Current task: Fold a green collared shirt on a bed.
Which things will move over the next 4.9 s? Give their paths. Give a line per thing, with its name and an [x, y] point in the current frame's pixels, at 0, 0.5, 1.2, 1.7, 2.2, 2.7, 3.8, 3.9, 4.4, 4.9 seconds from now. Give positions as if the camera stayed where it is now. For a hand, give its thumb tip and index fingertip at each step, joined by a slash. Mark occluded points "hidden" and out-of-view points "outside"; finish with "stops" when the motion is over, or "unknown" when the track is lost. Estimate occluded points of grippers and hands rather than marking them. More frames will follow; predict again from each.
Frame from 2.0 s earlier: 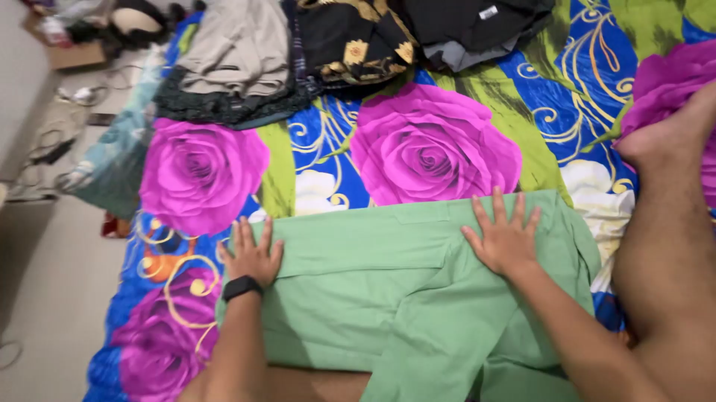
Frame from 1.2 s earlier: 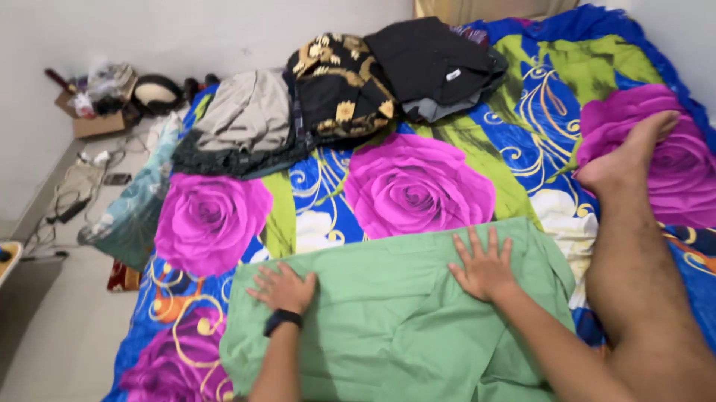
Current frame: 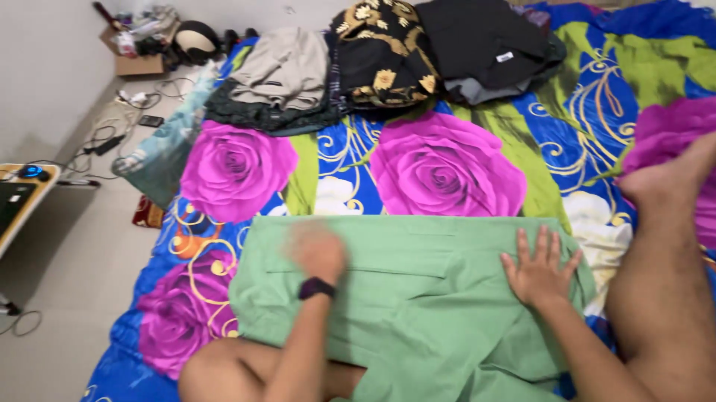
green collared shirt: [414, 299] [417, 290] [411, 296] [413, 288] [396, 286] [416, 303] [412, 305] [417, 304] [414, 298] [421, 302]
left hand: [334, 239]/[313, 226] [311, 261]/[297, 225] [344, 251]/[332, 218] [440, 264]/[436, 235] [394, 248]/[391, 219] outside/[355, 399] [281, 267]/[283, 273] [275, 250]/[277, 254] [274, 249]/[260, 234] [273, 259]/[274, 247]
right hand: [505, 257]/[524, 229] [504, 257]/[521, 229] [508, 260]/[528, 231] [492, 249]/[507, 221] [509, 234]/[523, 205] [526, 321]/[507, 278] [498, 273]/[498, 268] [492, 256]/[495, 251] [491, 246]/[503, 245] [490, 246]/[505, 246]

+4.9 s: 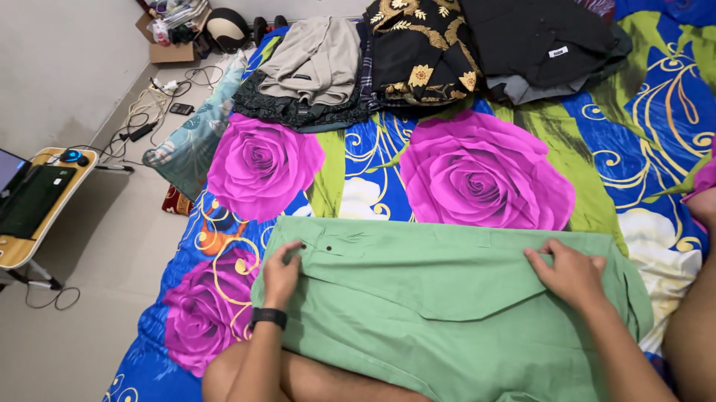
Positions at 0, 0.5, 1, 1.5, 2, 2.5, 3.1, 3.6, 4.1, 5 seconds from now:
green collared shirt: [450, 310] [444, 311] [450, 307] [453, 297] [459, 294] [457, 295] [445, 290] [447, 293] [435, 302] [421, 295]
left hand: [298, 256]/[300, 244] [323, 253]/[317, 232] [341, 230]/[341, 225] [415, 286]/[416, 249] [349, 251]/[344, 221] [315, 252]/[291, 218] [304, 247]/[290, 245] [358, 283]/[357, 227] [359, 287]/[356, 225] [358, 282]/[348, 220]
right hand: [528, 255]/[545, 256] [496, 266]/[506, 241] [460, 295]/[461, 258] [434, 303]/[428, 261] [402, 280]/[405, 243] [402, 279]/[406, 242] [401, 280]/[405, 243] [385, 277]/[391, 234] [406, 266]/[417, 231] [474, 270]/[492, 235]

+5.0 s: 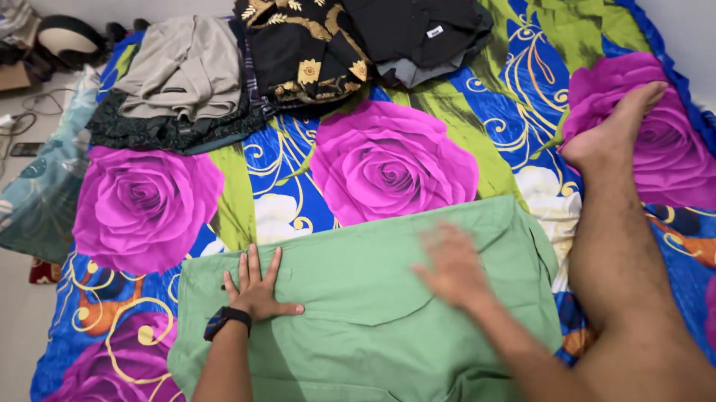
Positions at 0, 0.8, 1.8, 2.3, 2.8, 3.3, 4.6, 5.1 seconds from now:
green collared shirt: [371, 310] [378, 307] [380, 316] [382, 318] [385, 318] [396, 319] [400, 315] [402, 318]
left hand: [303, 317]/[276, 251] [434, 319]/[434, 298] [480, 266]/[471, 235] [458, 303]/[465, 280] [479, 284]/[469, 252] [402, 339]/[397, 339] [415, 267]/[404, 240] [371, 285]/[358, 256]
right hand: [416, 270]/[424, 231] [406, 259]/[416, 224] [489, 243]/[492, 211] [496, 236]/[495, 214] [472, 253]/[472, 223] [470, 253]/[470, 223] [424, 298]/[419, 254] [424, 298]/[420, 255]

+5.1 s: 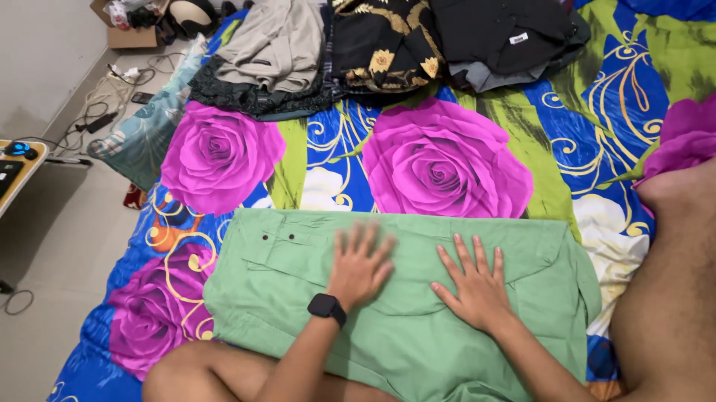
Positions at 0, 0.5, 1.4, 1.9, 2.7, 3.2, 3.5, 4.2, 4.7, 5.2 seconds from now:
green collared shirt: [407, 299] [412, 293] [381, 280] [395, 286] [389, 285] [403, 288] [396, 284] [388, 288] [383, 293] [399, 289]
left hand: [386, 262]/[381, 232] [310, 248]/[297, 217] [298, 239]/[285, 211] [297, 239]/[285, 210] [302, 243]/[288, 214] [308, 242]/[294, 212] [307, 243]/[293, 214] [300, 242]/[287, 213] [298, 241]/[285, 213] [361, 241]/[364, 214]
right hand: [435, 288]/[441, 246] [439, 287]/[443, 246] [316, 260]/[327, 225] [404, 293]/[440, 242] [348, 299]/[358, 244] [393, 280]/[419, 243] [329, 278]/[331, 241] [357, 287]/[366, 246] [505, 255]/[520, 221] [507, 247]/[517, 217]

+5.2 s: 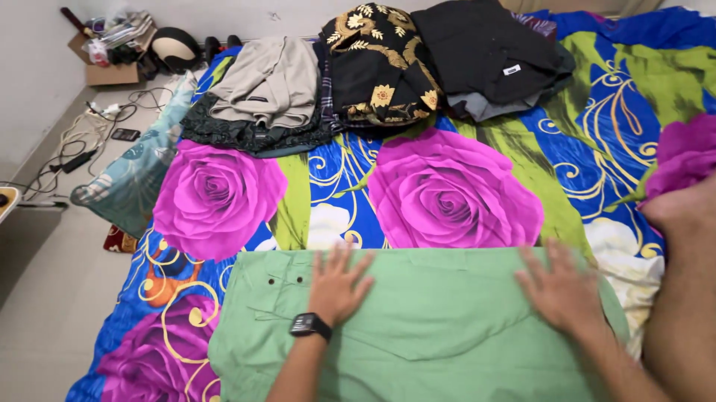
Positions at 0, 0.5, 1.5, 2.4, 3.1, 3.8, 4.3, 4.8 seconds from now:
green collared shirt: [416, 329] [425, 319] [408, 281] [419, 305] [426, 298] [415, 338] stops
left hand: [371, 279]/[371, 250] [372, 274]/[373, 246] [268, 217]/[265, 199] [376, 329]/[352, 288] [371, 362]/[334, 302] [401, 374]/[384, 382] outside [429, 398]/[435, 401]
right hand: [519, 276]/[526, 244] [474, 278]/[475, 243] [501, 212]/[509, 186] [421, 328]/[446, 291] [406, 362]/[442, 295] [434, 361]/[450, 377] [475, 375]/[436, 397] [451, 368]/[395, 394]

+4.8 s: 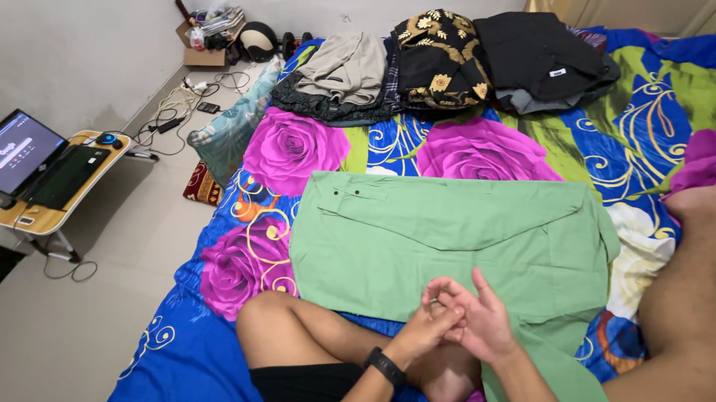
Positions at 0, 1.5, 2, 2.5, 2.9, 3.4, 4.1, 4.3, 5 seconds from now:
left hand: [455, 309]/[460, 314] [364, 247]/[360, 222] [404, 325]/[414, 274] [376, 293]/[382, 243] [328, 314]/[334, 247] [394, 321]/[394, 260] [383, 251]/[371, 226] [384, 243]/[365, 221] [372, 247]/[357, 223]
right hand: [478, 272]/[434, 285] [437, 265]/[454, 241] [436, 268]/[453, 244] [412, 280]/[423, 249] [495, 320]/[501, 266] [475, 316]/[489, 259] [520, 261]/[549, 240] [508, 262]/[535, 239] [524, 260]/[548, 237]

